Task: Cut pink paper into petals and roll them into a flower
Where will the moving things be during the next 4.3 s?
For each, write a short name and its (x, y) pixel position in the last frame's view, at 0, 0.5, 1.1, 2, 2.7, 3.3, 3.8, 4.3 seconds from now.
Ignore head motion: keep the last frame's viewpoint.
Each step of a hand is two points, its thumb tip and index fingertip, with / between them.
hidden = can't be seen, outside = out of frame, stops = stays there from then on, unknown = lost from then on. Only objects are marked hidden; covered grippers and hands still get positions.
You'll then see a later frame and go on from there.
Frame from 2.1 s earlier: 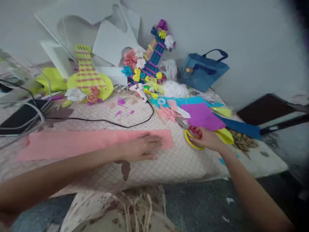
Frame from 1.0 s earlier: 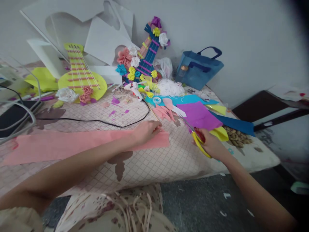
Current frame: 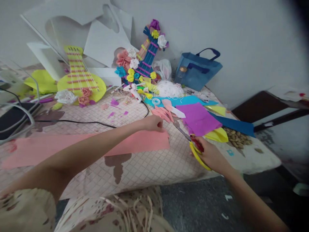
scissors with yellow and red handles: (193, 145) (187, 152) (179, 158) (179, 157) (192, 149) (193, 153) (190, 157) (189, 155)
left hand: (162, 130)/(160, 129) (155, 133)/(159, 131) (159, 138)/(164, 135) (159, 109)/(161, 107) (155, 133)/(155, 133) (158, 136)/(161, 131) (161, 136)/(163, 132) (160, 130)/(162, 127)
right hand: (190, 150)/(191, 140) (184, 156)/(185, 145) (182, 163)/(180, 152) (182, 163)/(180, 151) (191, 155)/(192, 143) (194, 158)/(193, 147) (193, 162)/(191, 151) (193, 160)/(189, 149)

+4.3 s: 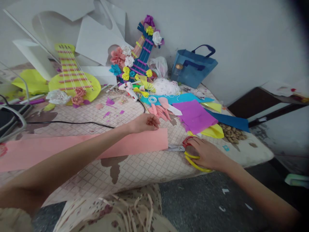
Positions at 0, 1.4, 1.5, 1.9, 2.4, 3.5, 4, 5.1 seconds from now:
scissors with yellow and red handles: (186, 152) (186, 152) (186, 153) (186, 152) (186, 152) (183, 152) (182, 152) (179, 154)
left hand: (157, 129)/(158, 125) (153, 149)/(167, 142) (154, 149)/(167, 141) (154, 149)/(166, 141) (154, 147)/(166, 141) stops
right hand: (190, 157)/(186, 146) (190, 156)/(187, 148) (189, 157)/(187, 148) (189, 156)/(189, 148) (192, 155)/(189, 146) (187, 155)/(186, 147) (186, 155)/(185, 147) (181, 156)/(182, 148)

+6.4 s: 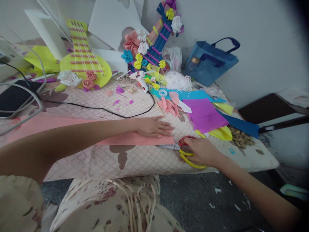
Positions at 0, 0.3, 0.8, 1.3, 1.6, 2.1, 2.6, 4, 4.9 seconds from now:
scissors with yellow and red handles: (181, 151) (182, 150) (179, 150) (178, 150) (178, 150) (174, 150) (175, 150) (168, 149) (163, 149)
right hand: (184, 154)/(185, 145) (185, 154)/(186, 146) (182, 154)/(183, 145) (181, 155)/(182, 146) (181, 154)/(182, 146) (177, 155)/(178, 145) (177, 155)/(178, 145) (173, 153)/(173, 145) (168, 153)/(169, 145)

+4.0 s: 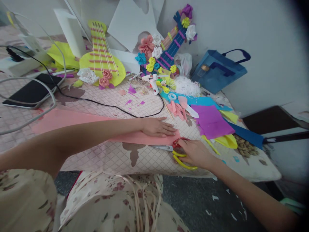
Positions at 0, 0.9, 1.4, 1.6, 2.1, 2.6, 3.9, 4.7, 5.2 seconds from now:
scissors with yellow and red handles: (175, 151) (170, 150) (168, 150) (166, 149) (166, 150) (163, 150) (160, 149) (156, 150) (152, 150)
right hand: (180, 155)/(180, 148) (175, 155)/(176, 147) (172, 155)/(174, 147) (170, 155)/(171, 146) (171, 154)/(172, 146) (166, 155)/(168, 145) (163, 155)/(165, 145) (158, 155)/(162, 145) (155, 154)/(158, 145)

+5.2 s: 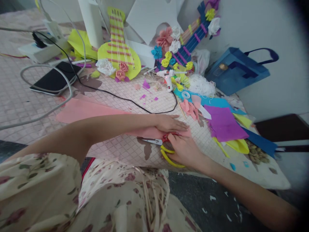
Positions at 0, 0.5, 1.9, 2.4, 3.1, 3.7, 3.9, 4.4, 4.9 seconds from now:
scissors with yellow and red handles: (163, 146) (164, 145) (161, 145) (156, 143) (157, 144) (153, 142) (154, 143) (149, 141) (150, 142)
left hand: (177, 134)/(188, 132) (178, 129)/(189, 127) (144, 130)/(158, 129) (137, 128)/(152, 128) (137, 127)/(151, 126) (133, 127)/(148, 126) stops
right hand: (166, 151)/(169, 142) (167, 150)/(171, 142) (162, 150)/(166, 141) (157, 150)/(163, 140) (160, 150)/(162, 140) (156, 149)/(159, 140) (157, 149)/(160, 140) (152, 148)/(156, 140) (153, 148)/(156, 140)

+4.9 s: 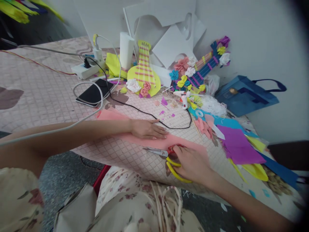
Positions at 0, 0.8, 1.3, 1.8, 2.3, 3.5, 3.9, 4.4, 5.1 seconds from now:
scissors with yellow and red handles: (168, 157) (168, 158) (198, 145) (197, 143) (225, 143) (195, 163) (191, 160) (189, 158) (187, 157)
long pink paper strip: (152, 135) (152, 135) (150, 137) (152, 137) (182, 141) stops
left hand: (156, 140)/(169, 141) (156, 140)/(169, 140) (154, 127)/(161, 124) (153, 130)/(151, 129) (174, 132)/(173, 131) (165, 139)/(175, 139) (164, 139)/(175, 138) (169, 139)/(178, 141) (169, 141)/(181, 142)
right hand: (172, 163)/(175, 155) (173, 164)/(175, 156) (198, 146)/(197, 141) (197, 144)/(197, 139) (220, 146)/(222, 139) (196, 167)/(198, 160) (192, 164)/(195, 156) (189, 161)/(191, 154) (189, 160)/(192, 154)

